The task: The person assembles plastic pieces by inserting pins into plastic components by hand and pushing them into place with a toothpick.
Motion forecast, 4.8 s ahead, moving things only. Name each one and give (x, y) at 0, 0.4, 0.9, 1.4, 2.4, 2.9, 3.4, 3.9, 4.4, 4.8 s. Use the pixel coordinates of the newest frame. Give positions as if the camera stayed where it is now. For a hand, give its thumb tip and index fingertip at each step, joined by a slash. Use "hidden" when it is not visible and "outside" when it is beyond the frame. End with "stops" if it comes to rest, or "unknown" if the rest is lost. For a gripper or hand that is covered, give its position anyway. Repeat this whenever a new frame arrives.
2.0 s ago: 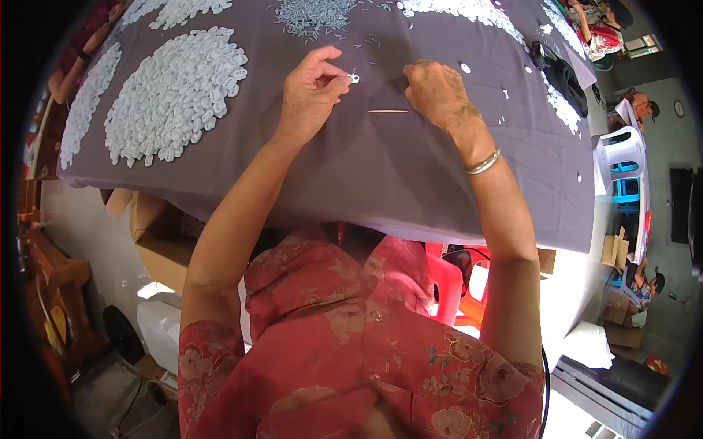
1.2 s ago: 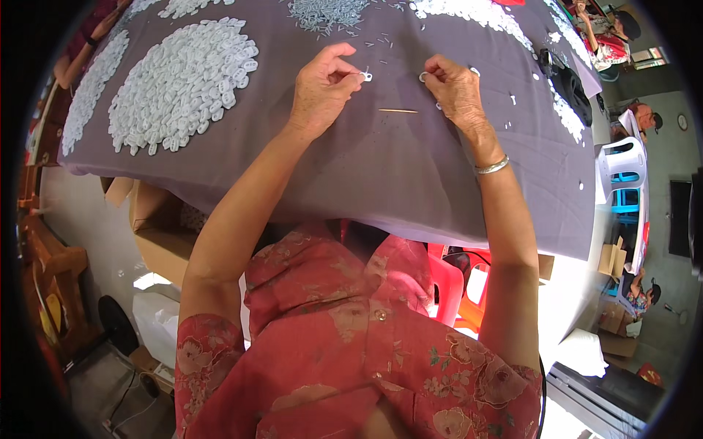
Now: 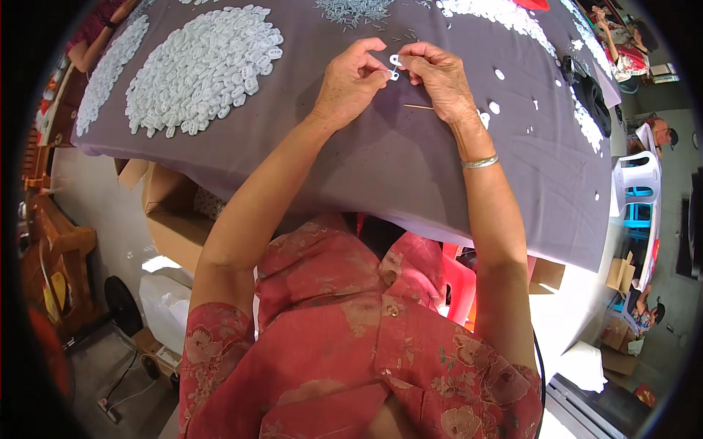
white oval plastic cap: (395, 59) (393, 61) (391, 61) (387, 65) (390, 72) (390, 77) (386, 84) (386, 74) (386, 63) (391, 66)
left hand: (387, 74)/(384, 50) (386, 74)/(383, 49) (383, 72)/(380, 48) (381, 71)/(377, 46) (388, 71)/(391, 61) (388, 76)/(393, 61) (383, 77)/(399, 63) (381, 74)/(395, 58) (380, 61)/(379, 42) (386, 64)/(385, 46)
right hand: (403, 58)/(399, 56) (401, 59)/(397, 57) (400, 60)/(394, 55) (396, 66)/(391, 63) (388, 82)/(392, 65) (380, 90)/(395, 71) (378, 91)/(398, 87) (373, 90)/(394, 83) (393, 76)/(402, 65) (400, 63)/(395, 66)

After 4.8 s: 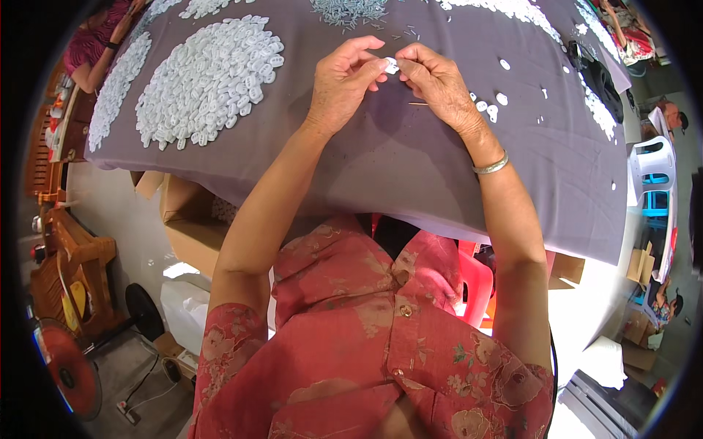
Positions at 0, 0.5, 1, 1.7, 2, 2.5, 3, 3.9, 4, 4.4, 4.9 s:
white plastic piece with pin: (391, 68) (390, 66) (390, 75) (237, 60) hidden hidden hidden hidden hidden hidden hidden
white oval plastic cap: (391, 65) (391, 64) (390, 73) (237, 59) hidden hidden hidden hidden hidden hidden hidden
small white plastic piece: (472, 97) (472, 97) (472, 97) (472, 97) (471, 97) (444, 79) (425, 77) stops
left hand: (386, 63)/(383, 45) (382, 61)/(382, 45) (384, 64)/(384, 48) (245, 63)/(243, 51) (228, 52)/(220, 39) (409, 75)/(408, 56) (416, 79)/(416, 55) (415, 75)/(418, 59) (414, 72)/(418, 57) (418, 75)/(419, 56) (419, 77)/(420, 57)
right hand: (400, 61)/(395, 64) (403, 63)/(396, 65) (402, 71)/(399, 70) (480, 82)/(482, 83) (469, 97)/(474, 94) (447, 76)/(446, 73) (433, 74)/(427, 68) (432, 79)/(426, 79) (432, 77)/(426, 77) (436, 75)/(429, 74) (430, 77)/(424, 77)

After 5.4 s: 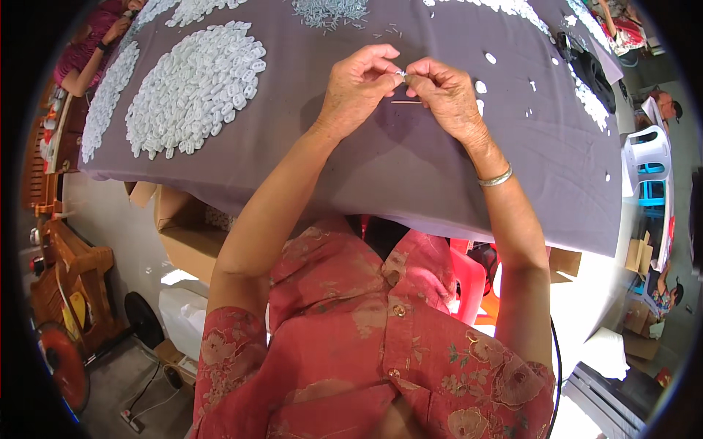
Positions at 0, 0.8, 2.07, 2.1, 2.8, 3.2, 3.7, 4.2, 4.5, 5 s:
small white plastic piece: (401, 74) (378, 69) (380, 68) (380, 68) (379, 69) (375, 70) (368, 72) (371, 70) stops
small gray metal pin: hidden (389, 53) (377, 63) (377, 63) (377, 64) (374, 64) (368, 67) (370, 64) (374, 63) (376, 63)
left hand: (397, 75)/(398, 57) (376, 70)/(367, 49) unknown
right hand: (411, 75)/(405, 77) (394, 53)/(399, 49) (381, 55)/(377, 55) (381, 55)/(377, 55) (382, 55)/(378, 58) (377, 58)/(375, 62) (372, 58)/(369, 60) (406, 44)/(399, 47) (466, 83)/(464, 81) (469, 105)/(473, 99)

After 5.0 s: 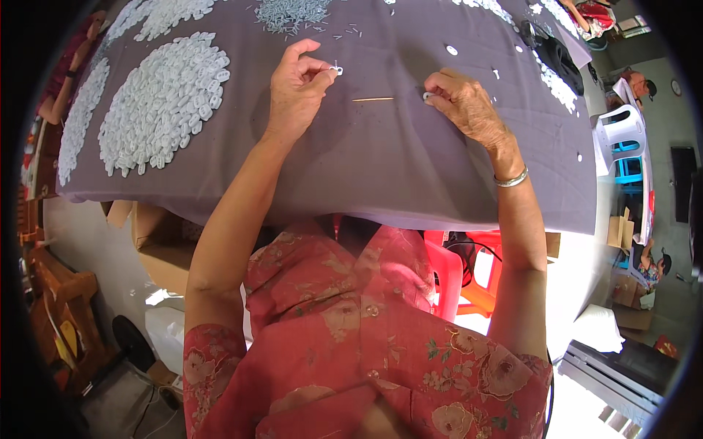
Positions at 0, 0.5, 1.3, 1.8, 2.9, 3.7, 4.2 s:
white oval plastic cap: (428, 98) (377, 49) (342, 55) stops
right hand: (432, 97)/(435, 92) (380, 48)/(381, 48) (346, 48)/(344, 48) stops

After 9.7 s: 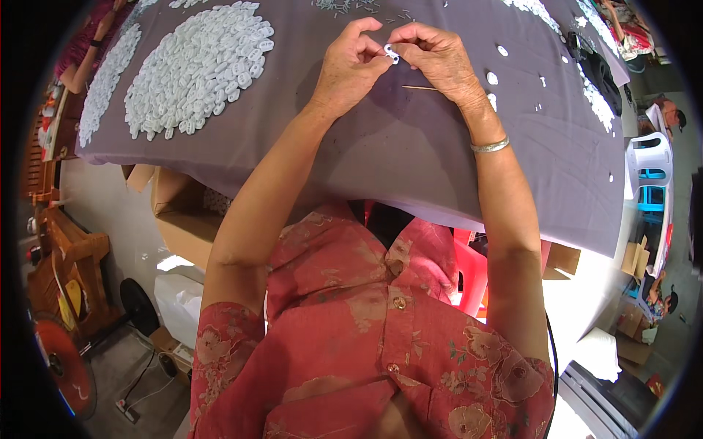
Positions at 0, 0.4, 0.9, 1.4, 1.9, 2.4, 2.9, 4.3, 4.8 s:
white oval plastic cap: (391, 50) (389, 52) (391, 51) (396, 50) (392, 51) (392, 59) (392, 62) stops
left hand: (389, 61)/(381, 29) (386, 61)/(372, 28) (386, 59)/(376, 29) (388, 53)/(385, 32) (388, 48)/(389, 39) (387, 53)/(390, 38) (386, 54)/(396, 35) (386, 57)/(378, 27) (388, 60)/(373, 28)
right hand: (396, 46)/(391, 42) (394, 48)/(389, 47) (396, 65)/(393, 50) (397, 60)/(393, 42) (392, 61)/(388, 41) (385, 68)/(396, 53) (380, 73)/(404, 67) stops

